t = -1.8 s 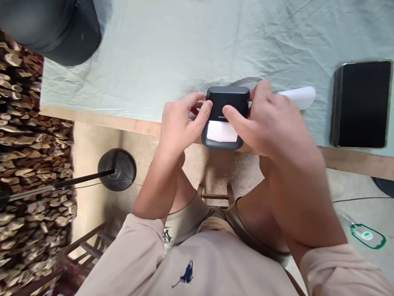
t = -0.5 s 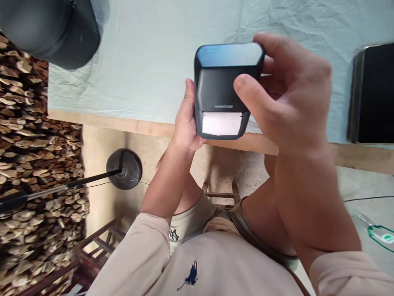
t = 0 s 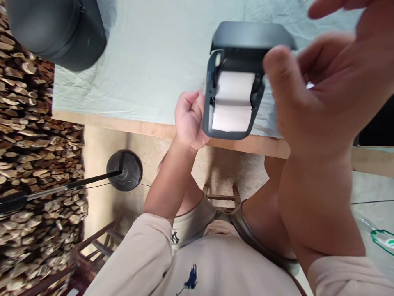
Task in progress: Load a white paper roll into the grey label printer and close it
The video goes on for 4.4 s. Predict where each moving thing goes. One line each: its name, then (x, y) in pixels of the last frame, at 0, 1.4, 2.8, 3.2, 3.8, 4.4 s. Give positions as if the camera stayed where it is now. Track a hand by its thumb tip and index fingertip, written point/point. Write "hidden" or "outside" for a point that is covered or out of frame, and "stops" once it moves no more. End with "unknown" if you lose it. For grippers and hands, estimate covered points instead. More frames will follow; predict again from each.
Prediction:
grey label printer: (235, 90) hidden hidden hidden (237, 91) (232, 98)
white paper roll with wide black core: (323, 92) (323, 92) (306, 75) (324, 48) (338, 50) (257, 75)
white paper roll with narrow core: (235, 89) (386, 8) hidden hidden hidden hidden
right hand: (267, 59)/(294, 13) (379, 22)/outside (292, 95)/(324, 74) (313, 70)/(328, 58) (294, 75)/outside (253, 82)/(246, 62)

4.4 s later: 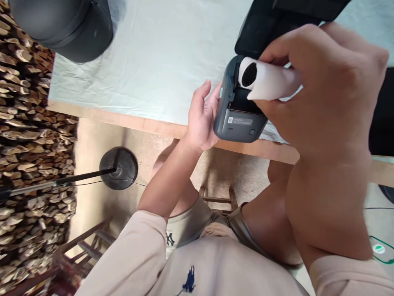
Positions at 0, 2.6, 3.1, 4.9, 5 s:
grey label printer: (241, 100) (241, 97) (245, 98) (236, 95) (236, 95)
white paper roll with wide black core: (268, 80) (235, 122) (233, 124) (301, 78) (282, 87)
left hand: (203, 76)/(230, 83) (215, 71)/(249, 78) (220, 80)/(249, 87) (193, 83)/(221, 85) (193, 83)/(226, 85)

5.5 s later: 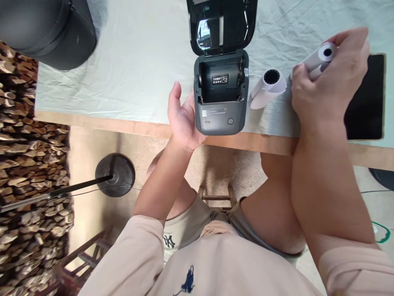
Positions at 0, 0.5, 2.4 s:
grey label printer: (221, 90) (224, 94) (214, 96)
white paper roll with narrow core: (319, 60) (251, 59) (213, 128)
left hand: (176, 80)/(205, 77) (178, 80)/(203, 76) (191, 97)/(208, 95)
right hand: (297, 81)/(329, 49) (253, 87)/(251, 29) (222, 101)/(220, 59)

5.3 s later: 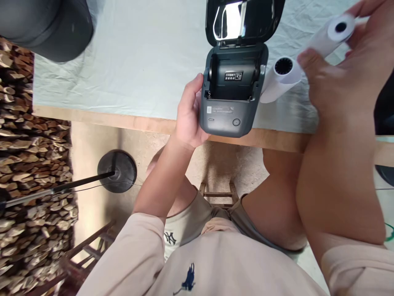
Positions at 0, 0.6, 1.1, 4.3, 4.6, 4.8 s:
grey label printer: (233, 87) (232, 87) (234, 88) (235, 96) (225, 82) (222, 81)
white paper roll with wide black core: (279, 79) (274, 74) (323, 20) (243, 99) (338, 33) (276, 66)
white paper roll with narrow core: (328, 39) (320, 39) stops
left hand: (202, 73)/(224, 82) (201, 72)/(223, 77) (209, 73)/(232, 68) (223, 75)/(239, 74) (196, 68)/(222, 72) (190, 67)/(215, 70)
right hand: (296, 70)/(320, 36) (262, 88)/(266, 64) (286, 51)/outside (248, 102)/(241, 73) (317, 34)/(302, 2) (271, 70)/(274, 56)

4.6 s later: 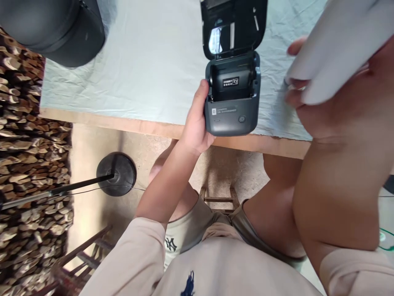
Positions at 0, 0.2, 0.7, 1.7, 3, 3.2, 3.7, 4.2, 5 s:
grey label printer: (232, 90) (228, 89) (228, 88) (236, 92) (243, 96) (241, 96) (237, 104) (239, 98) (243, 103)
white paper roll with wide black core: (339, 49) (280, 77) (277, 86) (281, 85) stops
white paper roll with narrow core: (324, 55) (324, 55) (324, 55) (275, 56) (243, 102) (242, 120) (233, 127) (236, 122) (256, 95)
left hand: (206, 77)/(229, 81) (199, 76)/(222, 79) (194, 76)/(219, 75) (207, 74)/(235, 76) (245, 114)/(236, 84) (238, 113)/(232, 87) (210, 79)/(235, 84) (207, 76)/(234, 85) (224, 83)/(238, 81)
right hand: (320, 50)/(305, 21) (276, 80)/(278, 67) (271, 101)/(273, 76) (277, 77)/(279, 39) (296, 46)/outside (266, 73)/(269, 43) (245, 96)/(254, 64) (249, 105)/(266, 54) (271, 97)/(268, 63)

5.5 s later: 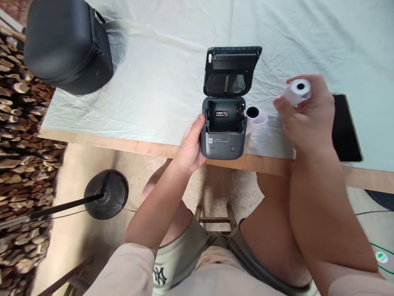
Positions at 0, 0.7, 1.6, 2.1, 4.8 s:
grey label printer: (224, 123) (222, 122) (222, 125) (228, 126) (218, 117)
white paper roll with wide black core: (253, 118) (250, 116) (229, 123) (229, 131) (251, 105)
left hand: (201, 111)/(221, 111) (195, 109)/(215, 105) (202, 111)/(219, 115) (225, 133)/(218, 112) (194, 109)/(216, 110)
right hand: (274, 102)/(280, 87) (248, 120)/(245, 100) (229, 116)/(223, 125) (280, 88)/(289, 47) (246, 119)/(251, 96)

